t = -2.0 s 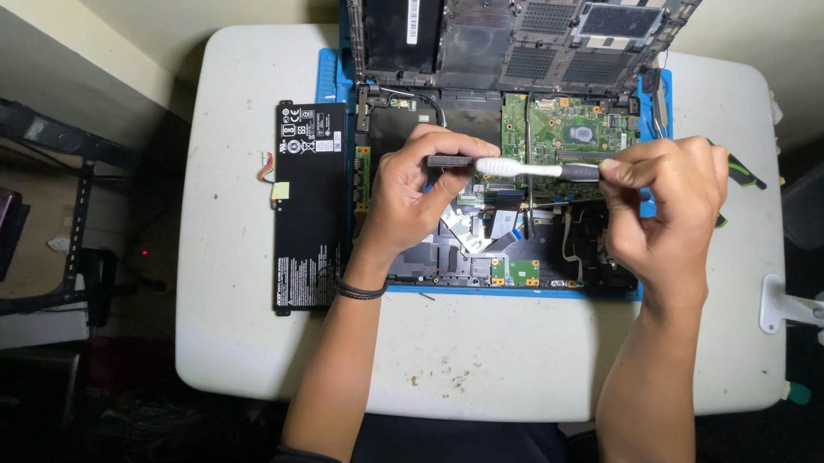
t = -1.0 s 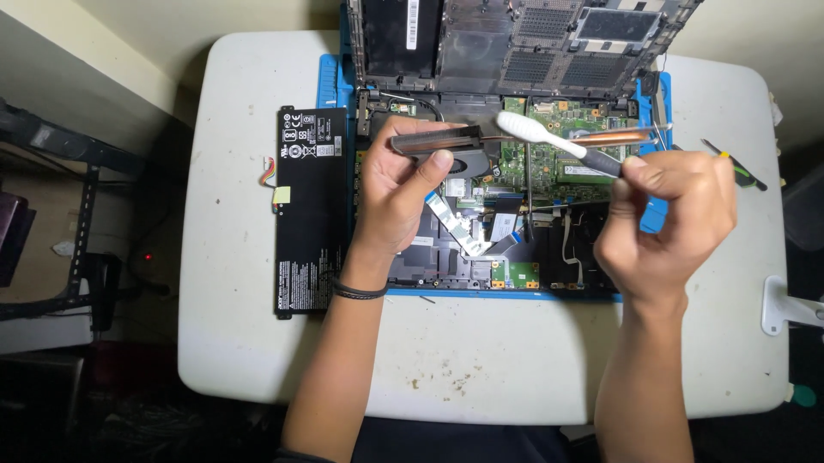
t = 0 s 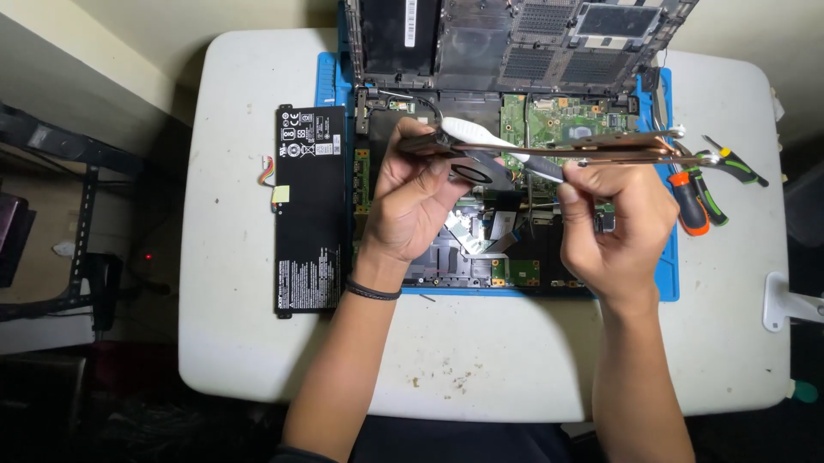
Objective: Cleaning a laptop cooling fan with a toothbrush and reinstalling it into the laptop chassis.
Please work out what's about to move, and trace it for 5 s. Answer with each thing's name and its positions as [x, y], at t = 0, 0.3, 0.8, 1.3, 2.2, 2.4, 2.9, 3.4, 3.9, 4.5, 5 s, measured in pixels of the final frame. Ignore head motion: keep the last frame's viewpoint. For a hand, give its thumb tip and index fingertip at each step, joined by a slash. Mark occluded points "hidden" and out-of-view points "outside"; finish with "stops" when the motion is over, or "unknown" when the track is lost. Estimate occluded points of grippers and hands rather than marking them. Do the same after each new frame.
white and gray toothbrush: [536, 162] [581, 152] [593, 153] [554, 154] [545, 202] [538, 215] [573, 191] [550, 202] [563, 204] [570, 196] [554, 204]
cooling fan with copper heat pipe: [463, 159] [455, 150] [483, 153] [490, 159] [493, 188] [493, 186] [485, 175] [477, 176] stops
left hand: [444, 166]/[431, 136] [429, 160]/[409, 139] [454, 162]/[428, 143] [460, 189]/[468, 104] [462, 172]/[448, 95] [461, 168]/[460, 115] [451, 166]/[455, 131] [442, 163]/[448, 134] [441, 166]/[446, 140] stops
right hand: [570, 181]/[575, 183] [614, 171]/[624, 182] [621, 174]/[631, 178] [600, 157]/[602, 176] [563, 202]/[586, 198] [539, 212]/[553, 186] [607, 191]/[606, 189] [595, 194]/[595, 200] [611, 193]/[612, 204] [614, 185]/[618, 199] [598, 192]/[604, 207]

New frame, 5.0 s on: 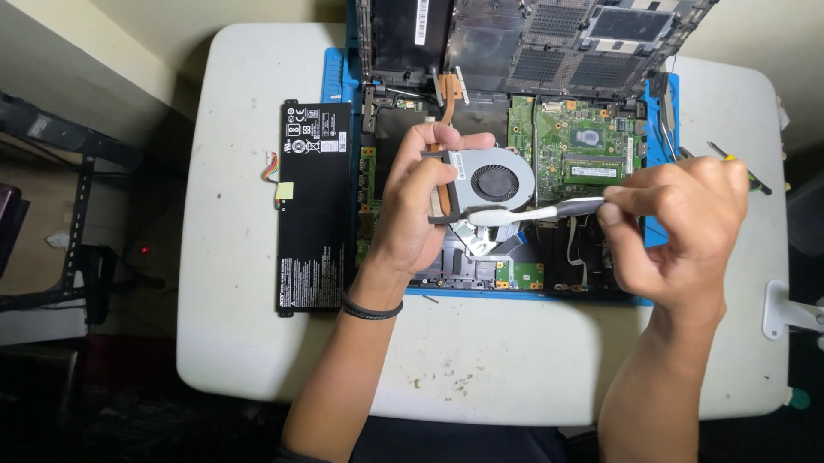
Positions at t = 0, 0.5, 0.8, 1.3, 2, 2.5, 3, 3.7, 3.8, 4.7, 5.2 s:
white and gray toothbrush: [566, 208] [556, 215] [545, 216] [560, 218] [573, 192] [570, 205] [596, 183] [593, 181] [561, 188] [617, 177] [575, 175]
cooling fan with copper heat pipe: [487, 180] [486, 180] [487, 180] [491, 189] [493, 195] [485, 188] [480, 185] [477, 182] [484, 187] [469, 177] [483, 189]
left hand: [451, 170]/[458, 144] [449, 169]/[455, 148] [449, 171]/[453, 151] [456, 175]/[460, 155] [472, 188]/[472, 152] [460, 178]/[460, 139] [452, 179]/[457, 139] [450, 175]/[451, 138] [461, 177]/[460, 142] [439, 170]/[431, 136] [452, 182]/[462, 155]
right hand: [612, 198]/[618, 214] [604, 207]/[615, 215] [588, 203]/[600, 216] [603, 203]/[624, 228] [613, 183]/[621, 204] [609, 191]/[624, 222] [637, 172]/[656, 207] [638, 170]/[654, 204] [593, 177]/[608, 202] [666, 168]/[680, 200] [617, 167]/[622, 193]

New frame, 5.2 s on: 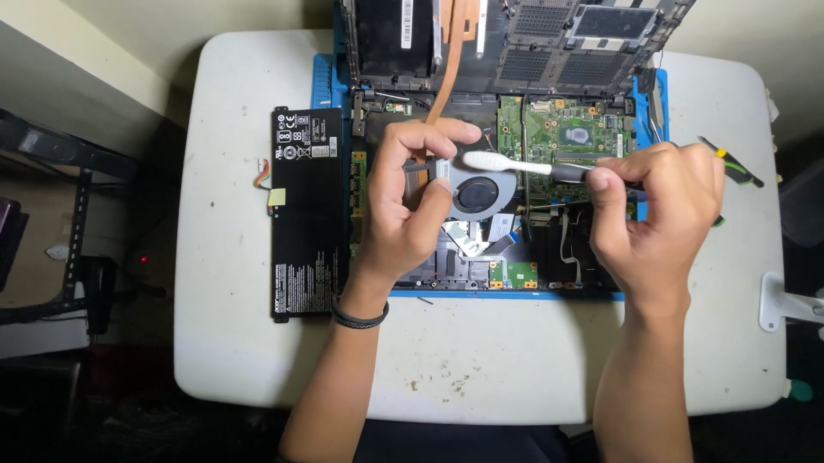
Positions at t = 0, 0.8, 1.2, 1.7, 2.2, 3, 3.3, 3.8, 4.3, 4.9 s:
white and gray toothbrush: [563, 172] [597, 158] [605, 159] [569, 167] [561, 167] [500, 220] [496, 221] [528, 210] [572, 206] [578, 165]
cooling fan with copper heat pipe: [469, 189] [466, 193] [461, 196] [460, 213] [443, 201] [428, 171] [428, 167] [438, 163] [448, 182] [472, 218]
left hand: [438, 184]/[447, 156] [438, 184]/[452, 153] [431, 181]/[429, 150] [438, 196]/[432, 153] [422, 184]/[413, 138] [409, 160]/[388, 117] [408, 159]/[387, 115] [411, 158]/[389, 116] [420, 172]/[405, 123] [447, 196]/[450, 154]
right hand: [603, 163]/[610, 189] [640, 154]/[660, 193] [641, 153]/[645, 178] [605, 160]/[612, 183] [597, 161]/[599, 184] [534, 214]/[547, 205] [525, 216]/[538, 208] [570, 204]/[577, 200] [611, 200]/[614, 196] [612, 158]/[618, 181]

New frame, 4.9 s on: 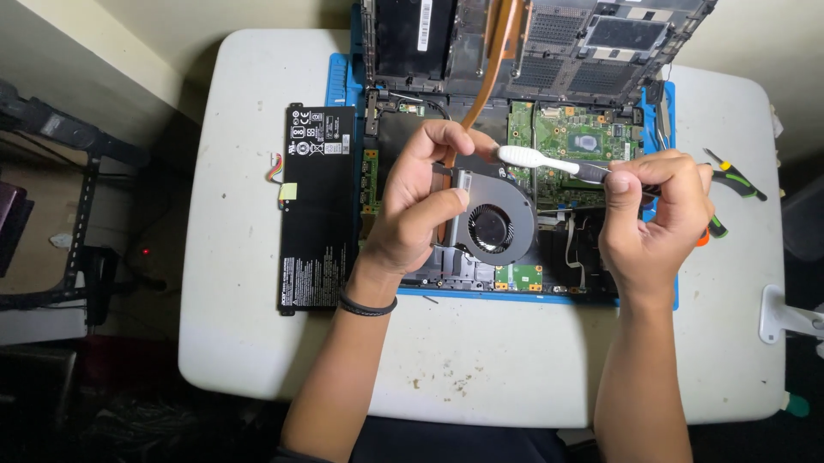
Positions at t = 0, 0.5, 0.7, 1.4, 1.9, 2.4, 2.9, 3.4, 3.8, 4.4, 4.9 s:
white and gray toothbrush: [588, 172] [565, 174] [563, 162] [577, 134] [610, 130] [634, 109] [645, 115] [645, 112] [605, 133] [594, 144] [548, 169]
cooling fan with copper heat pipe: [484, 219] [494, 209] [496, 203] [473, 215] [479, 224] [483, 225] [486, 222] [483, 220] [482, 224] [476, 217] [475, 210]
left hand: [461, 197]/[466, 156] [477, 177]/[479, 113] [483, 177]/[484, 118] [470, 161]/[478, 135] [484, 169]/[494, 150] [492, 174]/[501, 155] [483, 163]/[490, 147] [484, 163]/[493, 148] [489, 171]/[500, 154] [475, 159]/[486, 143] [432, 144]/[471, 130]
right hand: [622, 166]/[628, 189] [600, 167]/[611, 192] [602, 159]/[602, 177] [617, 127]/[621, 153] [646, 131]/[648, 159] [676, 118]/[664, 148] [688, 120]/[677, 150] [687, 120]/[676, 147] [646, 130]/[645, 161] [631, 139]/[637, 173] [576, 161]/[583, 179]

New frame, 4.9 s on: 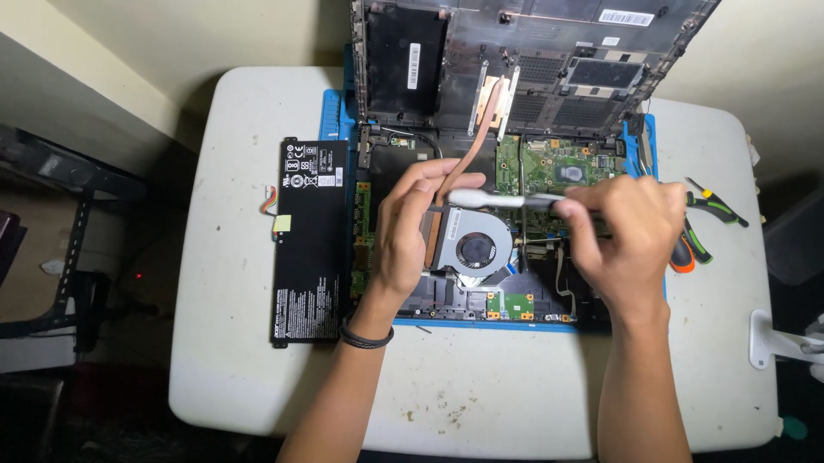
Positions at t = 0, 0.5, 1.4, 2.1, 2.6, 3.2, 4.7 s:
white and gray toothbrush: [538, 202] [515, 218] [530, 205] [577, 189] [559, 220] [517, 219] [536, 250]
cooling fan with copper heat pipe: [469, 244] [463, 243] [461, 243] [456, 237] [457, 229] [460, 214] [448, 202]
left hand: [426, 182]/[463, 167] [426, 182]/[456, 162] [438, 193]/[458, 165] [436, 187]/[444, 157] [429, 179]/[434, 143] [422, 174]/[425, 142] [416, 183]/[419, 148]
right hand: [564, 195]/[572, 212] [537, 208]/[554, 224] [558, 196]/[567, 216] [606, 184]/[617, 211] [585, 206]/[590, 229] [540, 212]/[557, 222] [578, 237]/[576, 236]

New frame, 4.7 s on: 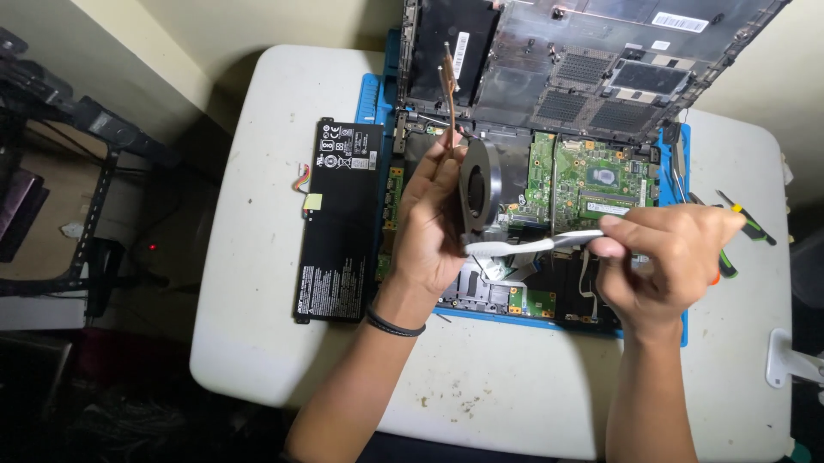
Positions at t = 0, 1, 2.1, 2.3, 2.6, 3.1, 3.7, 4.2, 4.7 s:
white and gray toothbrush: [564, 240] [607, 210] [553, 206] [551, 203] [563, 210] [568, 245] [561, 273] stops
cooling fan with copper heat pipe: [478, 188] [495, 232] [481, 251] [477, 244] [476, 238] [466, 216] [473, 229] [466, 225] [465, 229]
thin metal pry tool: [554, 203] [554, 203] [554, 203] [554, 203] [554, 203] [554, 203] [554, 203] [551, 194] [519, 221]
left hand: [449, 166]/[453, 133] [472, 173]/[480, 128] [475, 189]/[495, 142] [468, 187]/[493, 135] [469, 170]/[495, 131] [446, 158]/[461, 122] [467, 165]/[479, 134] [455, 160]/[466, 131] [462, 159]/[475, 130]
right hand: [611, 228]/[608, 228] [635, 202]/[632, 224] [584, 200]/[585, 221] [585, 197]/[590, 224] [593, 201]/[597, 227] [581, 231]/[585, 246] [549, 218]/[563, 227] [546, 218]/[561, 221] [534, 230]/[543, 233]

